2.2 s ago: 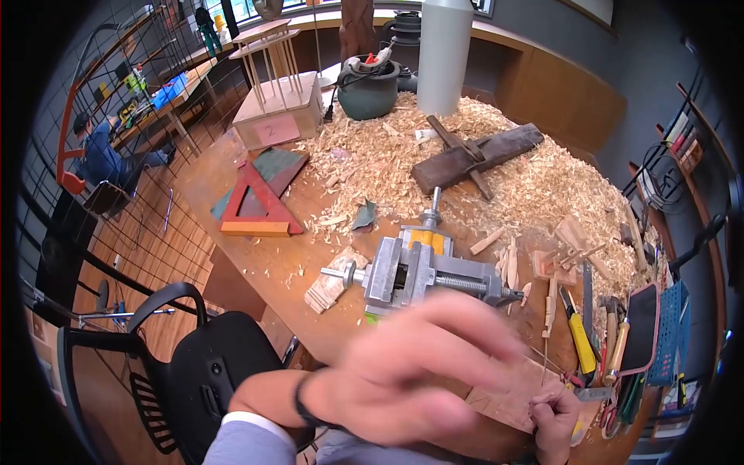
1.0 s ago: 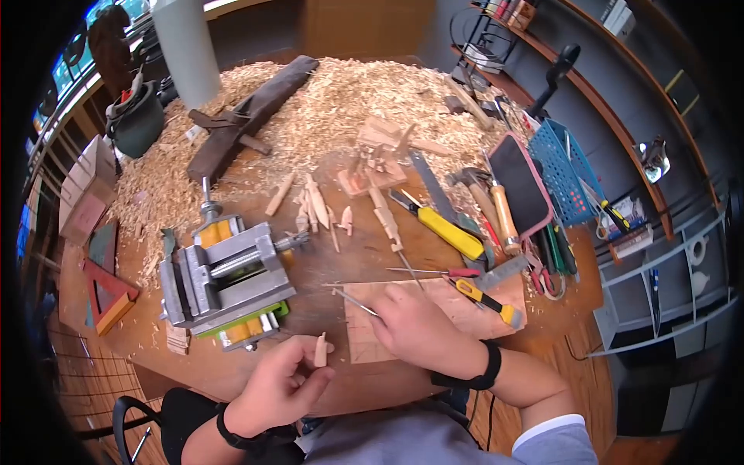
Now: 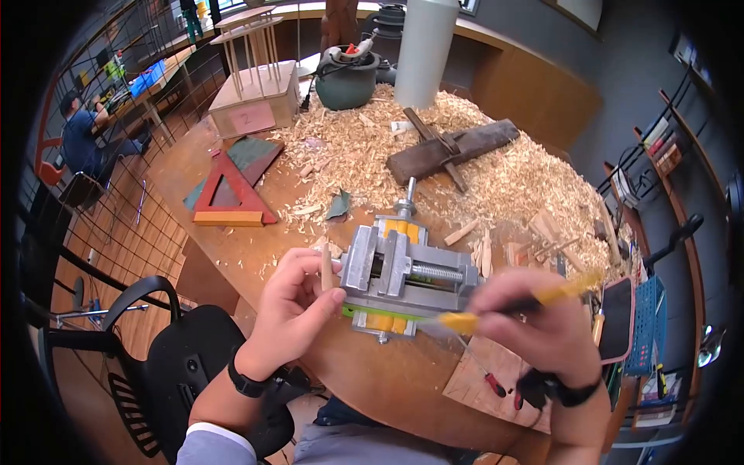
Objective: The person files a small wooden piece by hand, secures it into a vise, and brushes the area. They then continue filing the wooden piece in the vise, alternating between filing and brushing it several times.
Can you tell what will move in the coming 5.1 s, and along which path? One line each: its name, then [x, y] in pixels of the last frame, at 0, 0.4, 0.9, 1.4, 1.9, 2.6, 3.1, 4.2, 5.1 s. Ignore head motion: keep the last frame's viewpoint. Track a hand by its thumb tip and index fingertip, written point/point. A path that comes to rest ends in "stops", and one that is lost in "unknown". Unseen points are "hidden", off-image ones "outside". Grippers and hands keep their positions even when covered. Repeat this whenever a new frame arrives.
metal cross-slide vise: [401, 276] [401, 276] [401, 276] [401, 276] [401, 276] [401, 276] [401, 276] [450, 298] [434, 295]
short pointed wooden piece: [327, 266] [334, 261] [332, 261] [325, 259] [309, 258] [297, 240] [285, 243] [443, 234] [517, 307]
long carved wooden piece: [525, 297] [525, 297] [525, 297] [525, 297] [525, 297] [525, 297] [525, 297] [542, 296] [561, 289]
yellow and black brush: [511, 307] [388, 223] [401, 224] [392, 239] [433, 238] [557, 370] [552, 384] stops
left hand: [339, 296]/[339, 271] [335, 282]/[331, 261] [331, 285]/[328, 266] [327, 286]/[325, 266] [331, 292]/[330, 271] [310, 266]/[314, 258] [309, 270]/[311, 262] [469, 290]/[482, 258] [402, 331]/[386, 312]
right hand: [481, 329]/[486, 316] [379, 227]/[382, 223] [391, 204]/[397, 203] [387, 242]/[385, 235] [419, 258]/[418, 254] [545, 391]/[556, 384] [551, 402]/[561, 390] [537, 321]/[539, 322] [543, 306]/[545, 306]

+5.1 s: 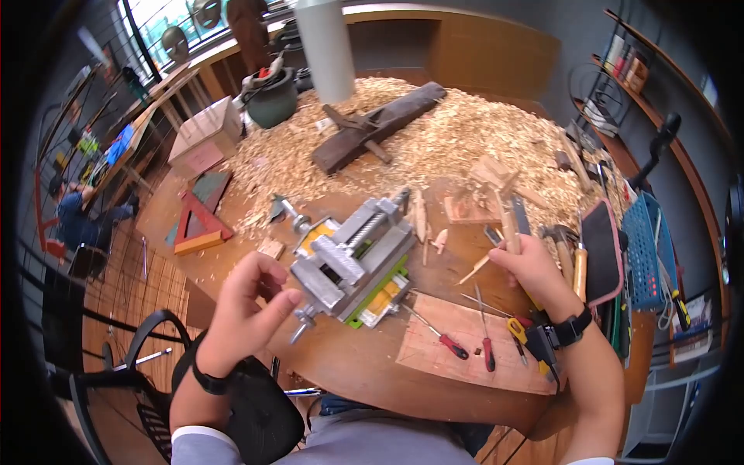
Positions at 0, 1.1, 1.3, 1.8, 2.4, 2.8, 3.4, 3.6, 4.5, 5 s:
long carved wooden piece: [508, 230] [325, 269] [333, 268] [330, 272] [329, 272] [336, 276] [331, 274] [332, 274] [327, 272] [326, 257]
left hand: [298, 294]/[282, 280] [293, 238]/[296, 234] [291, 237]/[295, 230] [295, 241]/[300, 235] [297, 240]/[301, 231] [296, 236]/[297, 230] [295, 237]/[295, 231] [294, 236]/[296, 230] [293, 246]/[293, 222] [336, 309]/[297, 240]
right hand: [492, 252]/[497, 253] [357, 303]/[363, 297] [362, 300]/[370, 286] [355, 306]/[361, 293] [352, 308]/[357, 292] [408, 205]/[413, 197] [411, 203]/[418, 197] [414, 187]/[410, 184] [369, 176]/[373, 184] [396, 167]/[389, 170]

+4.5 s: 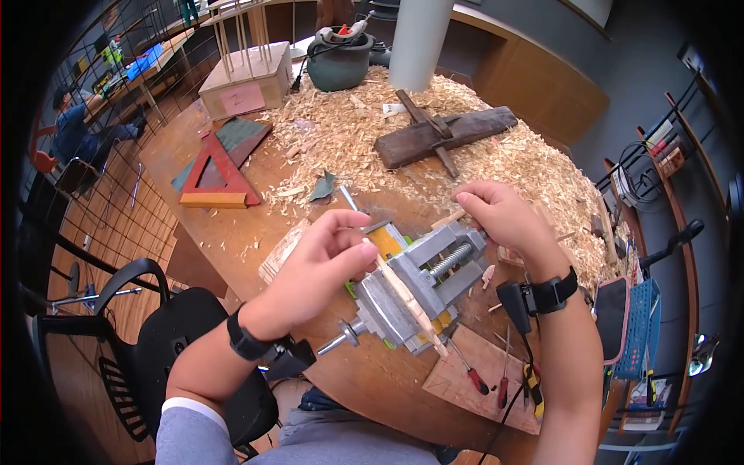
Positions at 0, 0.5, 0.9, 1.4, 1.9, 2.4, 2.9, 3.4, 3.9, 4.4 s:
metal cross-slide vise: [416, 282] [421, 279] [431, 281] [433, 280] [429, 279] [431, 279] [429, 281] [429, 281] [428, 281] [426, 286]
long carved wooden piece: [408, 300] [409, 277] stops
left hand: [374, 260]/[370, 225] [394, 334]/[378, 252] [382, 321]/[398, 232] [391, 322]/[400, 235] [389, 322]/[398, 236] [388, 323]/[397, 235] [388, 320]/[400, 235] [343, 307]/[354, 263] [331, 278]/[338, 267] [339, 278]/[345, 271]
right hand: [459, 197]/[453, 204] [486, 197]/[471, 193] [504, 282]/[515, 239] [496, 290]/[517, 272] [492, 294]/[511, 267] [493, 297]/[510, 273] [492, 300]/[513, 278] [502, 287]/[510, 256] [505, 283]/[507, 256] [478, 305]/[480, 248]

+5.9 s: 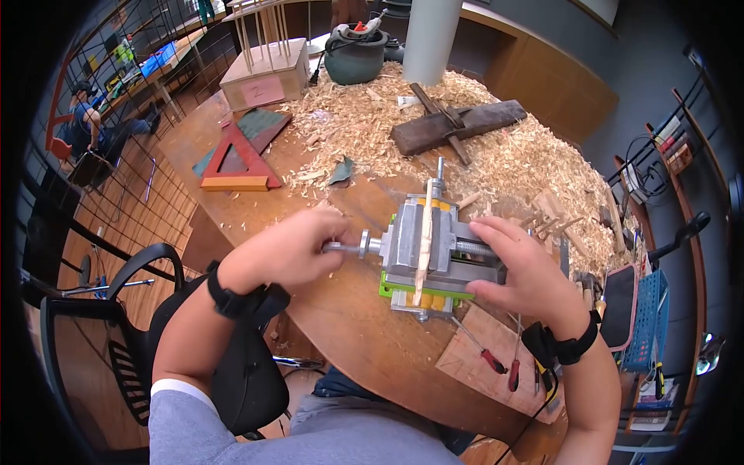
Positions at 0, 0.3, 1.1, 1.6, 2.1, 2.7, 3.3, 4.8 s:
left hand: [342, 256]/[350, 246] [347, 237]/[349, 230] [336, 262]/[344, 256] [338, 258]/[350, 253] [358, 254]/[367, 229] [359, 254]/[368, 234] [361, 251]/[357, 240] [363, 249]/[368, 230]
right hand: [475, 289]/[477, 228] [475, 289]/[476, 227] [478, 286]/[481, 228] [480, 269]/[482, 213] [452, 180]/[439, 175] [427, 172]/[425, 169] [445, 180]/[450, 181] [447, 175]/[451, 181]

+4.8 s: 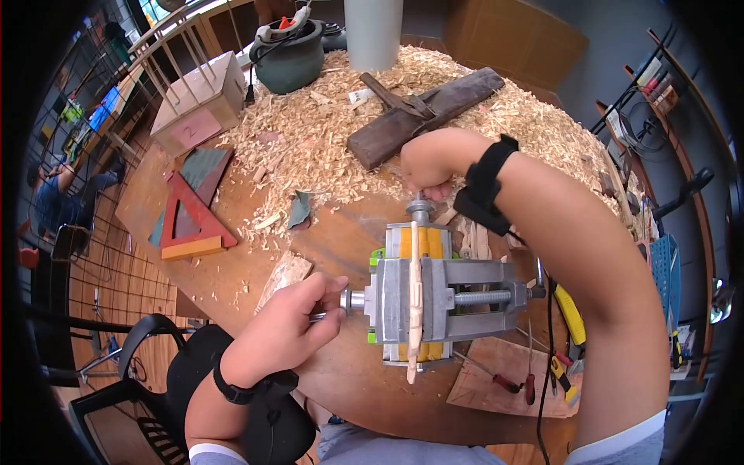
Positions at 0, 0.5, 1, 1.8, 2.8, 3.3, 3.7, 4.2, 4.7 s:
metal cross-slide vise: [437, 299] [435, 297] [436, 297] [434, 299] [435, 294] [434, 292] [439, 301] [439, 337] [454, 347]
red-handled needle file: [551, 352] [551, 352] [551, 352] [551, 352] [551, 352] [551, 352] [551, 352] [556, 350] [573, 346]
left hand: [339, 319]/[340, 292] [340, 318]/[340, 293] [338, 300]/[339, 293] [329, 308]/[333, 303] [328, 305]/[335, 290] [380, 352]/[376, 243] [397, 361]/[379, 289] [406, 401]/[371, 358] [409, 404]/[457, 342]
right hand: [423, 183]/[429, 189] [418, 185]/[434, 186] [502, 340]/[493, 271] [496, 339]/[495, 268] [504, 339]/[499, 263] [563, 402]/[578, 373] [530, 413]/[545, 388] [570, 367]/[571, 358] [583, 364]/[584, 356]

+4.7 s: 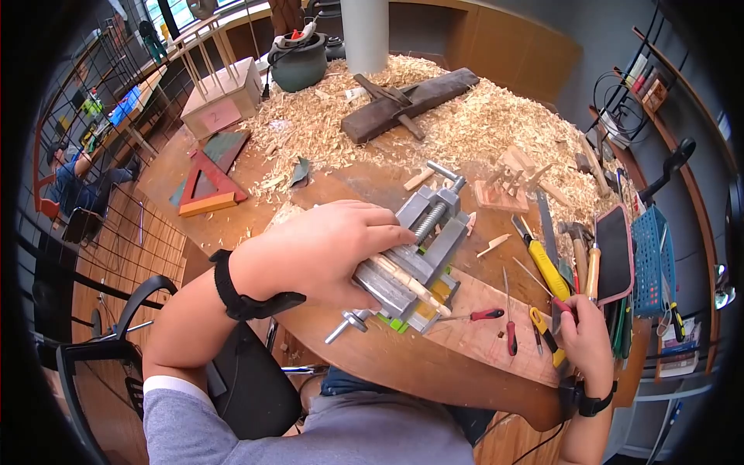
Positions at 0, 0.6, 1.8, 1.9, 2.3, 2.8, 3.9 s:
metal cross-slide vise: [413, 253] [411, 236] [410, 229] stops
red-handled needle file: [553, 299] [533, 299] [434, 302] [435, 307] [434, 303] [434, 308] [437, 319]
left hand: [370, 303]/[410, 238] [419, 300]/[404, 237] [394, 285]/[424, 259] [395, 285]/[425, 258] [395, 284]/[425, 259] [402, 279]/[425, 260] [401, 278]/[423, 260]
right hand: [566, 315]/[565, 307] [559, 317]/[550, 301] [442, 355]/[450, 304] [443, 356]/[450, 307] [444, 356]/[449, 305] [444, 361]/[449, 308] [448, 366]/[452, 314]

